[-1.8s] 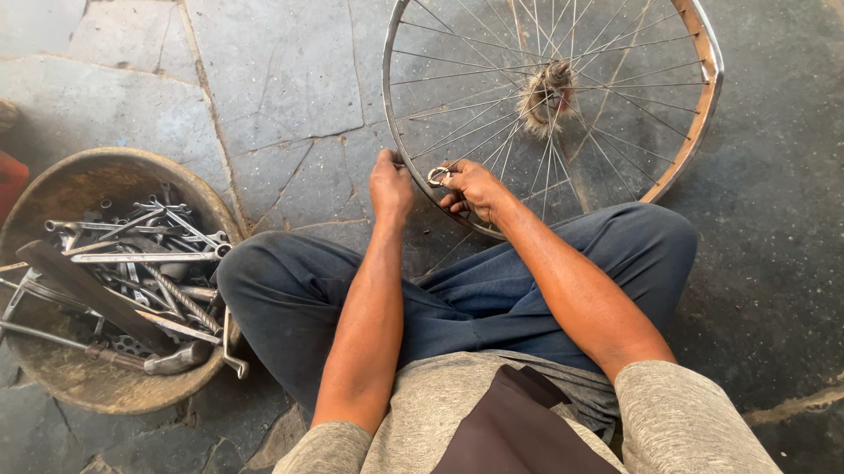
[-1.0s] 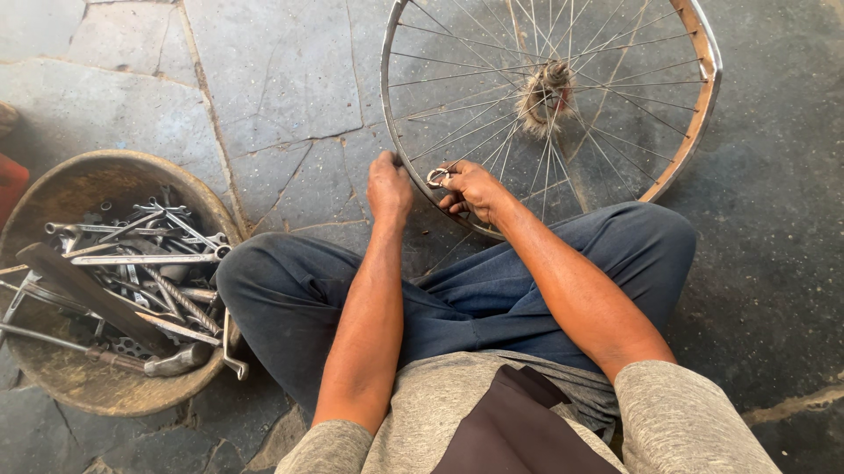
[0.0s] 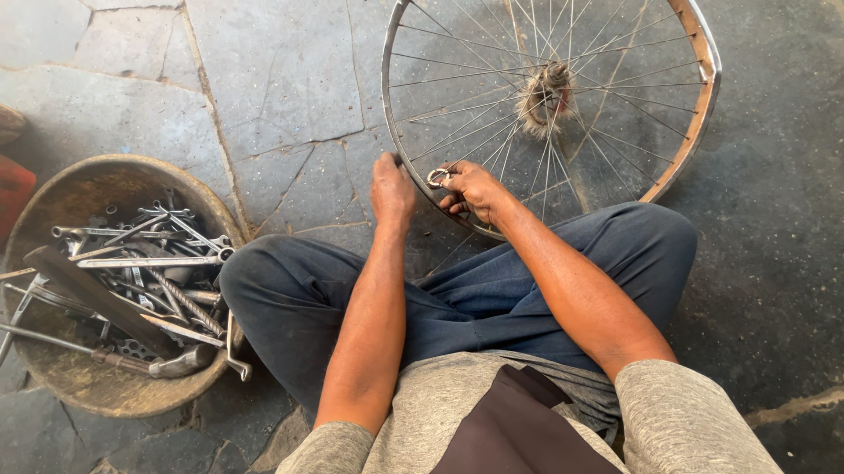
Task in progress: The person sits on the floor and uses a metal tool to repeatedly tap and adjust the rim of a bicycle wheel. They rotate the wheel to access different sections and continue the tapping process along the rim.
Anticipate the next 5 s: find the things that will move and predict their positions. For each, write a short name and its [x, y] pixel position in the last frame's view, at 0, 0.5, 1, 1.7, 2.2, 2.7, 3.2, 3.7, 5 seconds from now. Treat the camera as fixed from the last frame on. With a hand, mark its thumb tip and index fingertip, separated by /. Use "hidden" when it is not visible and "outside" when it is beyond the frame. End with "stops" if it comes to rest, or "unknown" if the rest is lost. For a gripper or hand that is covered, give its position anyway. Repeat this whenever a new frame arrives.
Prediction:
left hand: [401, 165]/[396, 157] [399, 169]/[398, 160] [400, 168]/[398, 159] [400, 167]/[397, 161] [400, 169]/[397, 164] [400, 167]/[395, 161] [400, 167]/[394, 160] [391, 174]/[376, 162] [423, 169]/[428, 163]
right hand: [445, 180]/[440, 171] [445, 180]/[441, 172] [445, 180]/[441, 171] [445, 180]/[439, 172] [445, 180]/[441, 173] [446, 180]/[440, 172] [444, 181]/[440, 173] [443, 179]/[438, 172] [431, 169]/[447, 174]

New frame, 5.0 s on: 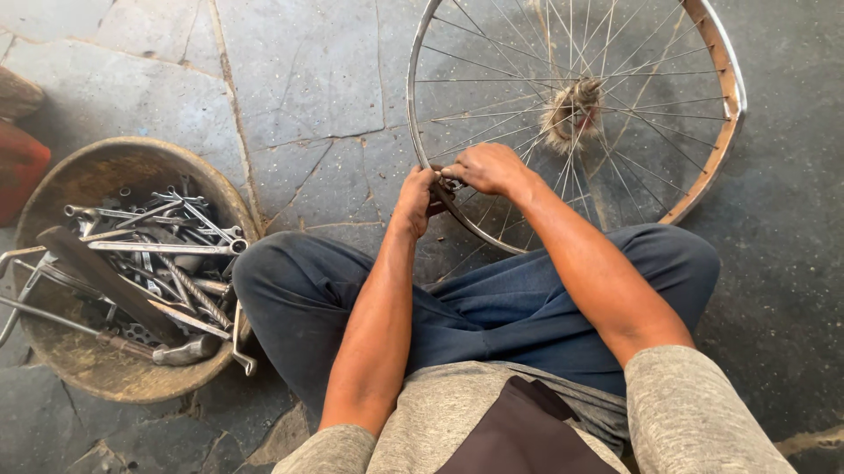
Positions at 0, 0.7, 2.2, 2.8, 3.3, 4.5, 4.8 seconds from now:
left hand: [438, 172]/[443, 166] [444, 163]/[445, 170] [430, 150]/[436, 162] stops
right hand: [446, 173]/[462, 178] [448, 174]/[455, 169] [453, 191]/[455, 179] [459, 192]/[446, 172] [444, 171]/[463, 173] [454, 176]/[463, 170] [446, 174]/[472, 187]

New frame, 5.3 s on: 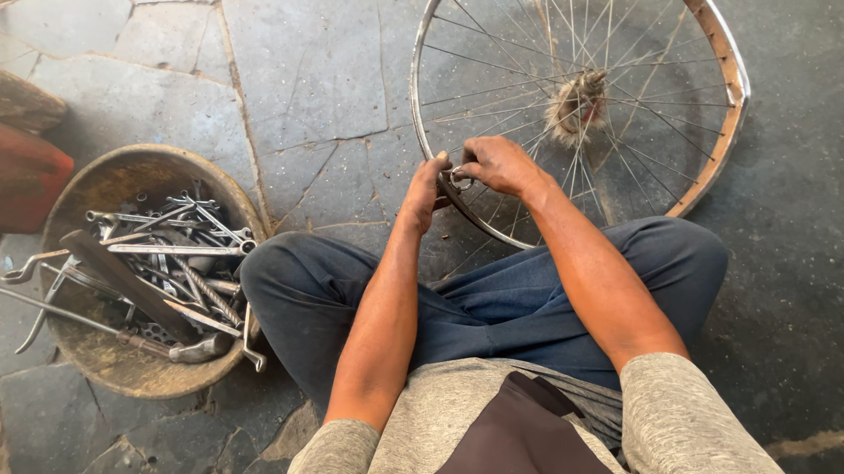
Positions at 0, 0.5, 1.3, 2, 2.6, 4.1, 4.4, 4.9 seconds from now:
right hand: [456, 171]/[468, 165] [461, 190]/[461, 169] [462, 183]/[467, 180] [460, 171]/[475, 175] [456, 180]/[458, 165] [454, 166]/[463, 162] [462, 191]/[471, 180] [451, 170]/[465, 169]

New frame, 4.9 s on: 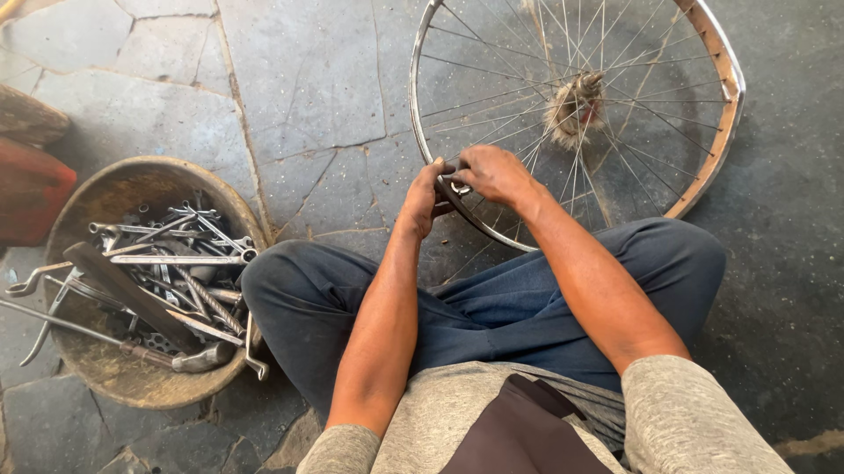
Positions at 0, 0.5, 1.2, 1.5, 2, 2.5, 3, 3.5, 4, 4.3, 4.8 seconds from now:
round metal spoke wrench: [460, 184] [461, 188] [464, 189] [460, 183] [462, 183] [452, 181] [477, 141] [484, 168] [477, 195] [473, 191] [502, 175]
left hand: [437, 161]/[454, 170] [434, 159]/[450, 174] [434, 159]/[452, 174] [436, 159]/[452, 171] [436, 161]/[452, 173] [444, 169]/[448, 171] [438, 194]/[435, 184] [442, 191]/[441, 188] [441, 187]/[442, 196] [443, 196]/[438, 189] [460, 182]/[424, 157]
right hand: [450, 175]/[464, 174] [467, 199]/[472, 186] [471, 200]/[472, 174] [463, 171]/[477, 180] [469, 196]/[466, 176] [459, 194]/[464, 185] [489, 134]/[485, 141] [491, 160]/[485, 167] [487, 184]/[475, 183] [482, 182]/[472, 181] [514, 159]/[502, 160]

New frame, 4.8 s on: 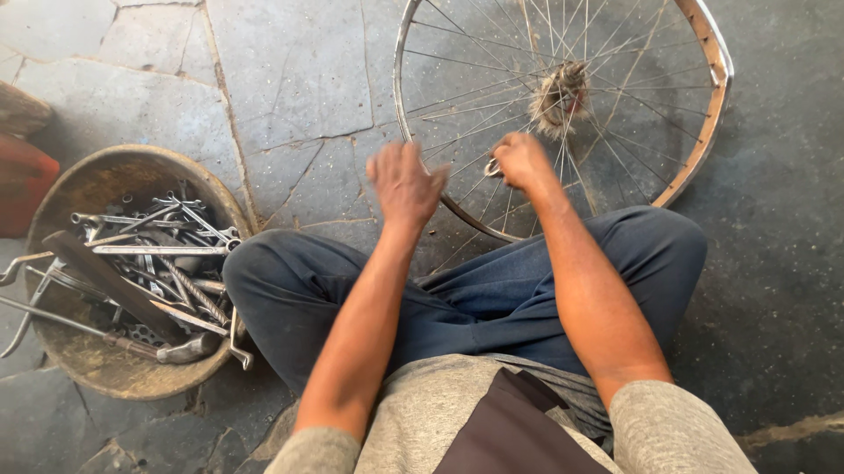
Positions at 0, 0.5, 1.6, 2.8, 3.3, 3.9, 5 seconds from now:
bent metal bicycle wheel: [562, 99] [544, 109] [545, 117] [565, 95] [564, 94] stops
round metal spoke wrench: [492, 167] [471, 201] [456, 224] [462, 194] [450, 187] [443, 170] [435, 160]
left hand: [449, 174]/[413, 149] [422, 133]/[423, 134] [387, 87]/[392, 48] [433, 142]/[455, 175] [449, 157]/[464, 175] [441, 151]/[441, 151] [428, 131]/[442, 142]
right hand: [503, 151]/[492, 153] [479, 183]/[481, 184] [449, 214]/[443, 219] [467, 176]/[470, 171] [456, 165]/[462, 163] [453, 172]/[448, 161] [436, 164]/[439, 153]

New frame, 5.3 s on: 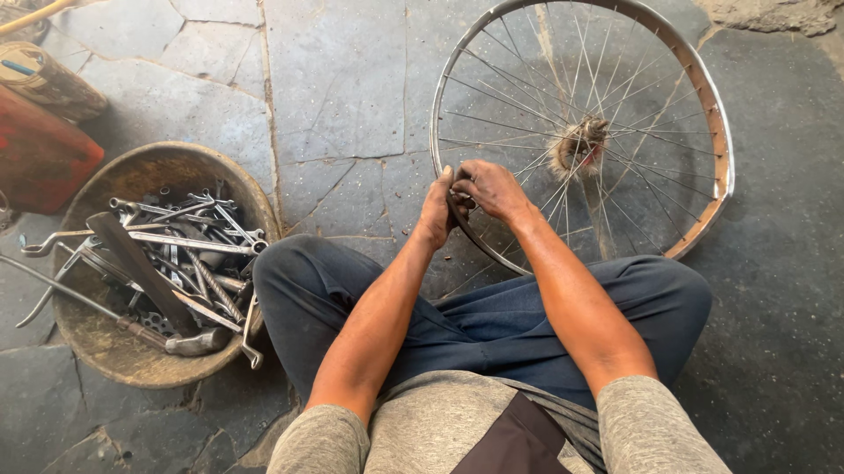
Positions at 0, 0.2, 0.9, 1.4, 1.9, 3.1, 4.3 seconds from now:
left hand: [447, 162]/[467, 176] [450, 167]/[462, 182] [450, 163]/[451, 177] [454, 170]/[458, 179] [452, 175]/[455, 182] [456, 178]/[455, 176] [466, 168]/[445, 172]
right hand: [456, 186]/[460, 184] [456, 181]/[460, 184] [458, 197]/[452, 195] [456, 186]/[457, 185] [458, 185]/[464, 178] [467, 197]/[466, 182] [475, 196]/[484, 189]

